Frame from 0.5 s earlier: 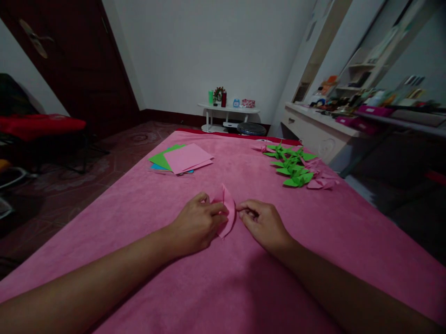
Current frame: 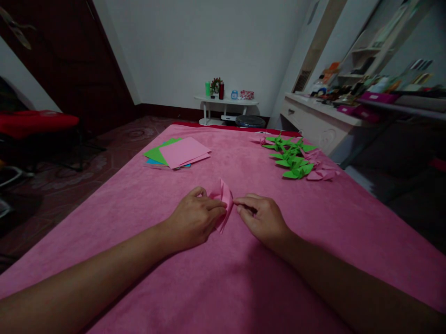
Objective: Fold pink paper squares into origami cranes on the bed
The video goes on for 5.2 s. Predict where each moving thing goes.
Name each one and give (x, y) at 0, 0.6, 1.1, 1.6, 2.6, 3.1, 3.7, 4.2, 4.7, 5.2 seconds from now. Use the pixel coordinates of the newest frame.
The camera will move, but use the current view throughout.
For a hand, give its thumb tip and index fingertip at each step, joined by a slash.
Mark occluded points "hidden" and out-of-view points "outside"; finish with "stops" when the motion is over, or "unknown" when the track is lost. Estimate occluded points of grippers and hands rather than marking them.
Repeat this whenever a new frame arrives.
right hand: (241, 208)/(231, 201) (240, 211)/(230, 205) (240, 212)/(229, 205) (241, 212)/(232, 209) (239, 219)/(232, 213) (236, 218)/(229, 208) (238, 218)/(230, 210) (224, 191)/(222, 180) (224, 181)/(229, 184) (225, 189)/(222, 184)

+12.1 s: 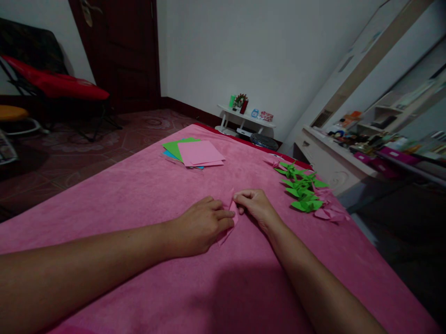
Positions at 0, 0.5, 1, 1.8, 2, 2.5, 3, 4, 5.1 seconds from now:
right hand: (234, 197)/(237, 207) (233, 195)/(235, 203) (239, 195)/(238, 200) (230, 207)/(233, 203) (231, 206)/(233, 205) (234, 206)/(235, 207) (234, 198)/(236, 202) (244, 221)/(238, 220) (239, 220)/(238, 219)

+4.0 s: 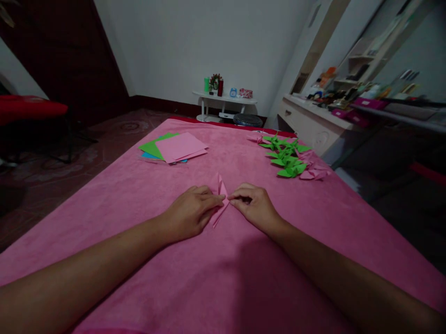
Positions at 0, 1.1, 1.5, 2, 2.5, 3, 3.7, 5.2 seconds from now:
left hand: (215, 210)/(228, 204) (217, 213)/(226, 207) (218, 215)/(226, 209) (218, 215)/(226, 212) (218, 215)/(224, 211) (214, 214)/(225, 212) (212, 219)/(221, 216) (212, 219)/(218, 216)
right hand: (234, 200)/(227, 200) (229, 200)/(228, 199) (229, 201)/(226, 199) (229, 201)/(226, 200) (228, 200)/(226, 199) (224, 204)/(225, 201) stops

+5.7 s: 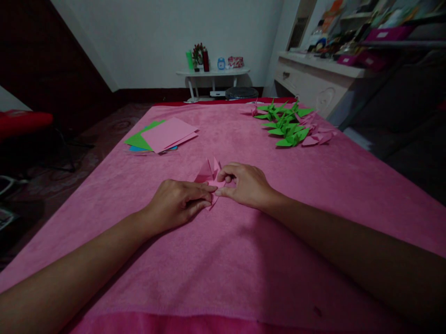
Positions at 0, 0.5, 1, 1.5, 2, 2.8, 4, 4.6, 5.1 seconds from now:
partly folded pink paper crane: (215, 182) (213, 182) (214, 183) (213, 181) (213, 169) (224, 133) (215, 161) stops
left hand: (208, 205)/(212, 204) (207, 205)/(216, 202) (207, 205)/(210, 206) (205, 204)/(209, 206) (200, 194)/(208, 190) (219, 140)/(222, 139) (217, 152)/(216, 159) (218, 152)/(213, 160) (214, 152)/(210, 161)
right hand: (218, 192)/(221, 183) (219, 195)/(219, 183) (214, 199)/(217, 177) (220, 178)/(219, 159) (212, 163)/(223, 167) (226, 139)/(230, 139) (222, 154)/(225, 157) (220, 156)/(227, 162) (221, 155)/(220, 159)

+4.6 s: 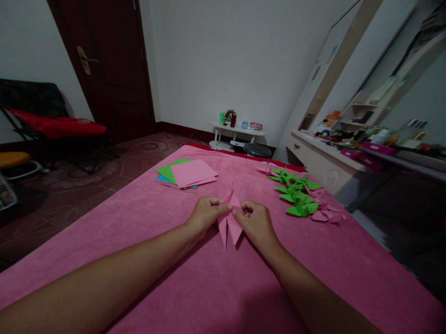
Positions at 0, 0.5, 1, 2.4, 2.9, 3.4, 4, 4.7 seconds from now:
left hand: (236, 207)/(229, 211) (232, 205)/(226, 212) (231, 204)/(228, 210) (233, 210)/(228, 208) (230, 208)/(226, 207) (228, 206)/(227, 208) (231, 208)/(226, 211) (229, 201)/(224, 212)
right hand: (235, 210)/(241, 217) (237, 209)/(235, 212) (235, 209)/(234, 211) (234, 209)/(230, 208) (234, 211)/(226, 208) (236, 213)/(227, 212) (236, 211)/(228, 208) (236, 212)/(227, 203)

